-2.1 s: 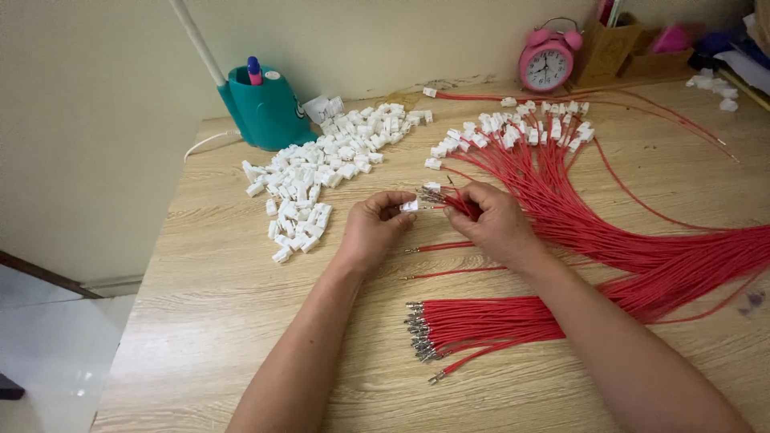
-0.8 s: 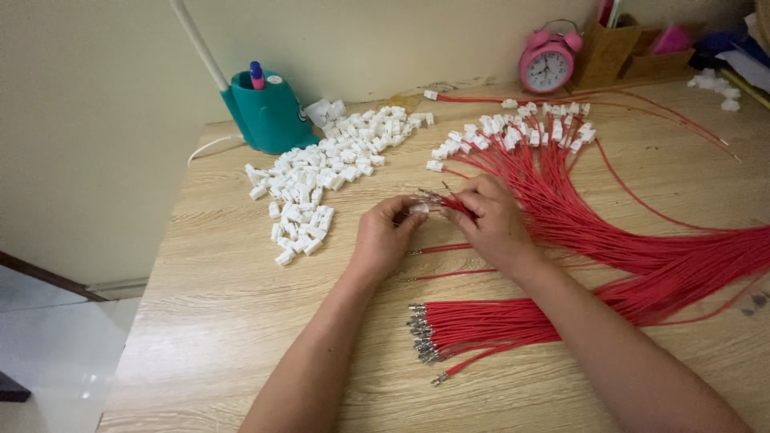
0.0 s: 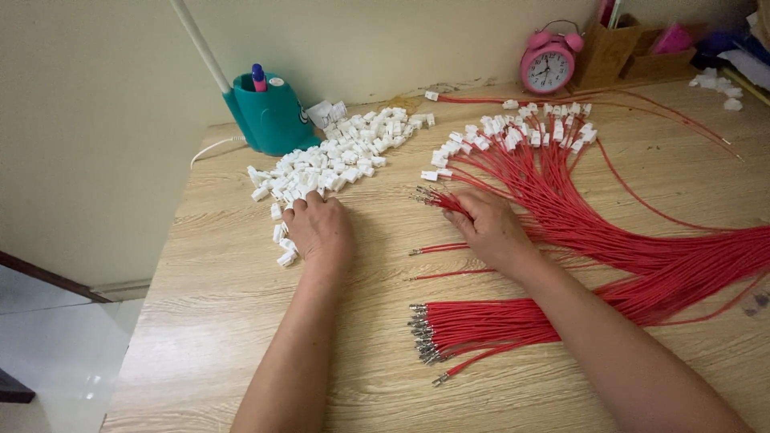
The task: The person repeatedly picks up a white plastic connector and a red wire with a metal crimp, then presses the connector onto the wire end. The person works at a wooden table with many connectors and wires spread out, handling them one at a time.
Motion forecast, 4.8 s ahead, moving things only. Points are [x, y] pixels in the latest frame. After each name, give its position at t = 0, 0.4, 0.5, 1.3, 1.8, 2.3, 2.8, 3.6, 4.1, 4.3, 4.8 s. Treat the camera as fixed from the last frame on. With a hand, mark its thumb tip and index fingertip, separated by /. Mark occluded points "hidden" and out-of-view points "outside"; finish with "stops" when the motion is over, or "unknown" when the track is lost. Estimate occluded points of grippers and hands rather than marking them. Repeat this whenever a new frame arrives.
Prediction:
bunch of red crimped wires: [448, 202] [456, 194] [453, 196] [455, 192] [465, 194] [469, 193] [469, 193] [464, 202] stops
left hand: [330, 210]/[330, 212] [381, 196]/[373, 191] [400, 199]/[403, 194] [421, 203]/[423, 201] [423, 205]/[424, 204] [407, 207]/[408, 188] [405, 209]/[408, 190] [409, 214]/[413, 194] [415, 217]/[417, 195] stops
right hand: [448, 213]/[450, 214] [450, 206]/[452, 209] [448, 209]/[450, 212] [449, 200]/[447, 212] [449, 206]/[447, 199] [451, 197]/[448, 195] [452, 194]/[450, 192] [456, 206]/[459, 209] [454, 211]/[454, 208] [451, 210]/[451, 209] [447, 207]/[450, 210]

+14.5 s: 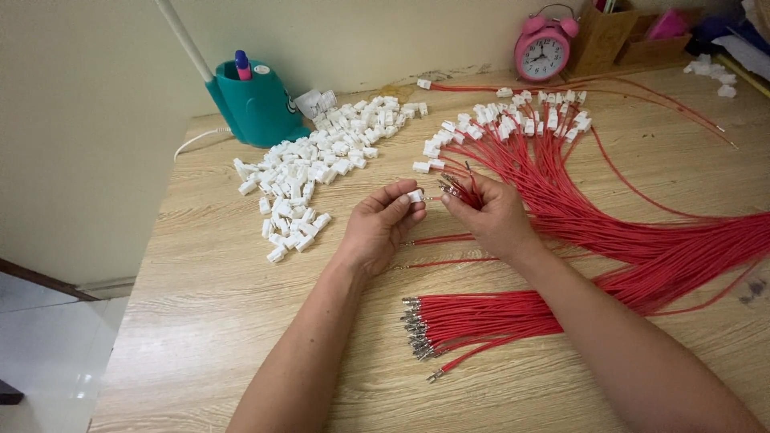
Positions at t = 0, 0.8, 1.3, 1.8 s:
right hand: [449, 201]/[454, 205] [446, 200]/[454, 206] [435, 191]/[445, 200] [440, 192]/[447, 196]

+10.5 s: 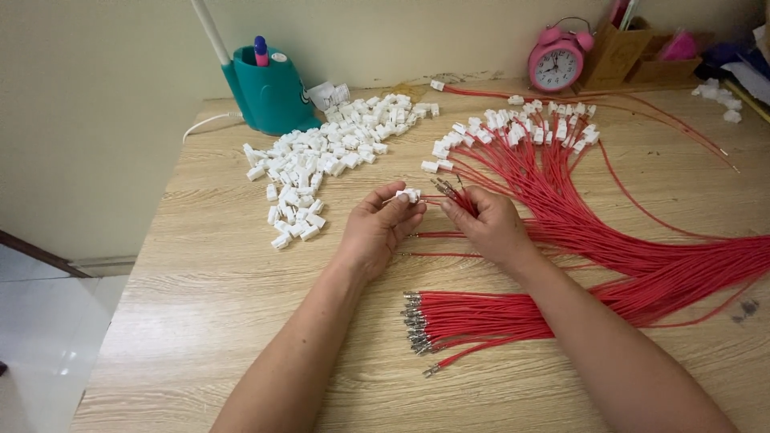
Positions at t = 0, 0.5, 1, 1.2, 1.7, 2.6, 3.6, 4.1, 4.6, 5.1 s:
white plastic connector: [404, 195] [406, 195] [411, 197] [411, 196] [417, 204] hidden hidden [410, 199] stops
handful of white connectors: [295, 214] [295, 214] [295, 214] [295, 214] [295, 214] [295, 214] [295, 214] [310, 212] [331, 213] [358, 200]
left hand: [405, 198]/[403, 187] [412, 201]/[408, 188] [417, 201]/[412, 189] [417, 201]/[413, 188] [424, 205]/[419, 192] [412, 199]/[406, 181] [420, 212]/[420, 206] [324, 214]/[311, 184] [364, 233]/[324, 191] [377, 218]/[370, 202]
right hand: [448, 205]/[455, 215] [444, 210]/[451, 215] [446, 212]/[449, 212] [445, 212]/[446, 212] [447, 210]/[450, 212] [437, 218]/[446, 219] [442, 211]/[456, 219] stops

